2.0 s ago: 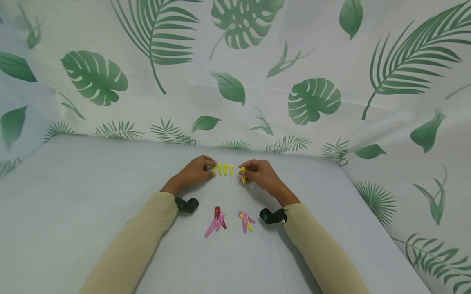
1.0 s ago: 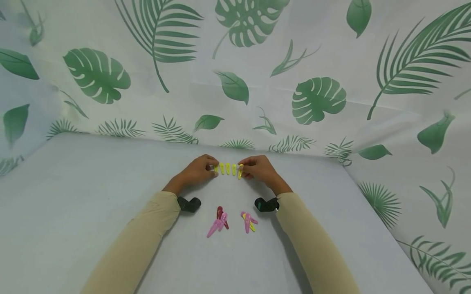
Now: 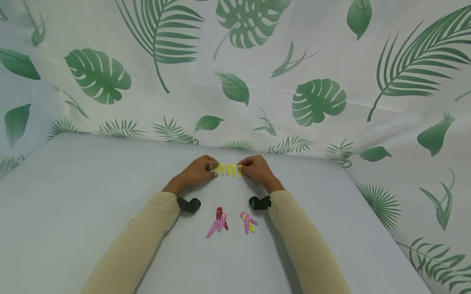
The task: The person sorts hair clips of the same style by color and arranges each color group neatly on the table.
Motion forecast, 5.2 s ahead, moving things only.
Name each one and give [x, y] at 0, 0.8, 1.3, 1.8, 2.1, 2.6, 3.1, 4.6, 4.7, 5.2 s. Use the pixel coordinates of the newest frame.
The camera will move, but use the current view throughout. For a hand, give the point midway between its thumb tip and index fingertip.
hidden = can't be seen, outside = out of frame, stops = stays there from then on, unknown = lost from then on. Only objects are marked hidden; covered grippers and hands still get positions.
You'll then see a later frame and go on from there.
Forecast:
yellow hair clip: [249, 225] [249, 225] [249, 225] [249, 225] [249, 225] [249, 225] [249, 225] [249, 217] stops
pink hair clip: [247, 225] [247, 225] [247, 225] [247, 225] [247, 225] [247, 225] [247, 225] [254, 218] [254, 220] [254, 227]
right hand: [247, 167] [248, 166] [248, 179] [248, 189] [249, 195] [255, 209] [250, 217] [252, 213] [253, 214] [250, 209]

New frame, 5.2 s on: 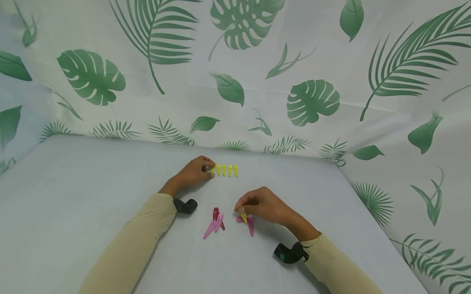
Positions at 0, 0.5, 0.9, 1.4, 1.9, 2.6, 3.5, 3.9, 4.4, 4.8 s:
yellow hair clip: [244, 215] [242, 210] [242, 201] [244, 187] [243, 179] [243, 172] stops
right hand: [246, 209] [245, 200] [247, 193] [250, 181] [250, 172] [251, 167] [248, 168] [251, 163] [256, 170] [251, 179]

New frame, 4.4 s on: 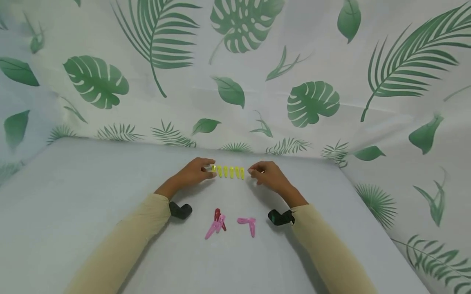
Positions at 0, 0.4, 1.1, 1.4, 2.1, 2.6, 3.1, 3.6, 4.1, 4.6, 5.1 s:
pink hair clip: [211, 230] [211, 230] [211, 230] [211, 230] [212, 225] [211, 218] [211, 209] [213, 188] [216, 186] [213, 186] [211, 186]
pink hair clip: [245, 220] [245, 220] [245, 220] [245, 220] [242, 220] [246, 207] [245, 200] [236, 195] [229, 186] [226, 185] [222, 187]
left hand: [224, 169] [224, 178] [221, 218] [221, 223] [222, 222] [222, 213] [223, 203] [223, 183] stops
right hand: [257, 171] [251, 180] [250, 208] [247, 217] [248, 220] [253, 206] [250, 197] [242, 191] [236, 181] [233, 180] [231, 182]

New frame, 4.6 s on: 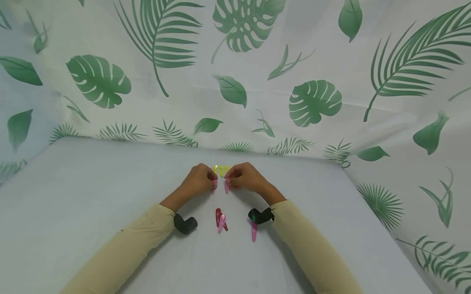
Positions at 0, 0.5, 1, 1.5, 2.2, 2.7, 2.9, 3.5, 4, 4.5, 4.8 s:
pink hair clip: [254, 232] [254, 232] [254, 232] [254, 232] [254, 232] [254, 232] [254, 231] [253, 225] [249, 210] [243, 200] [243, 194]
right hand: [235, 180] [232, 182] [235, 181] [243, 191] [256, 208] [264, 221] [260, 225] [258, 222] [253, 208] [248, 198] [248, 190]

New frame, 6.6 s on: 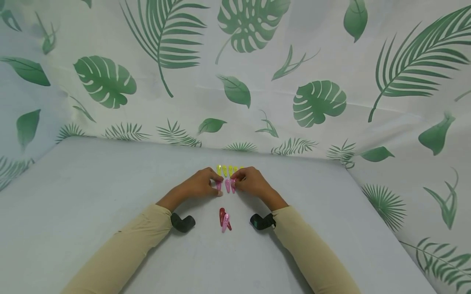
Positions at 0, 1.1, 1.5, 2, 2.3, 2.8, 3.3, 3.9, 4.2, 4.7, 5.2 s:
pink hair clip: [225, 223] [225, 223] [225, 223] [225, 223] [225, 223] [223, 227] [224, 222] [231, 210] [236, 207] [237, 208] [244, 198]
right hand: [241, 182] [248, 186] [246, 195] [238, 211] [233, 217] [233, 225] [235, 220] [237, 210] [239, 209] [241, 206] [248, 195]

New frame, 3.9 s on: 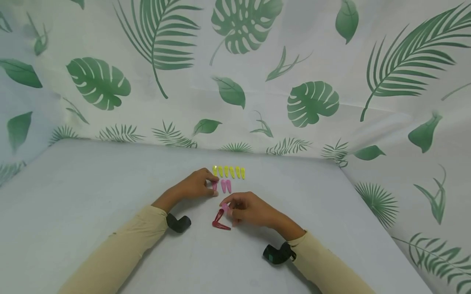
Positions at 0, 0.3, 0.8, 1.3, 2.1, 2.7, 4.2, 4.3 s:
pink hair clip: [227, 210] [231, 207] [233, 208] [240, 198] [240, 187] [237, 185] hidden [235, 185]
right hand: [233, 210] [235, 209] [237, 205] [244, 195] [246, 182] [244, 181] [236, 196] [234, 202]

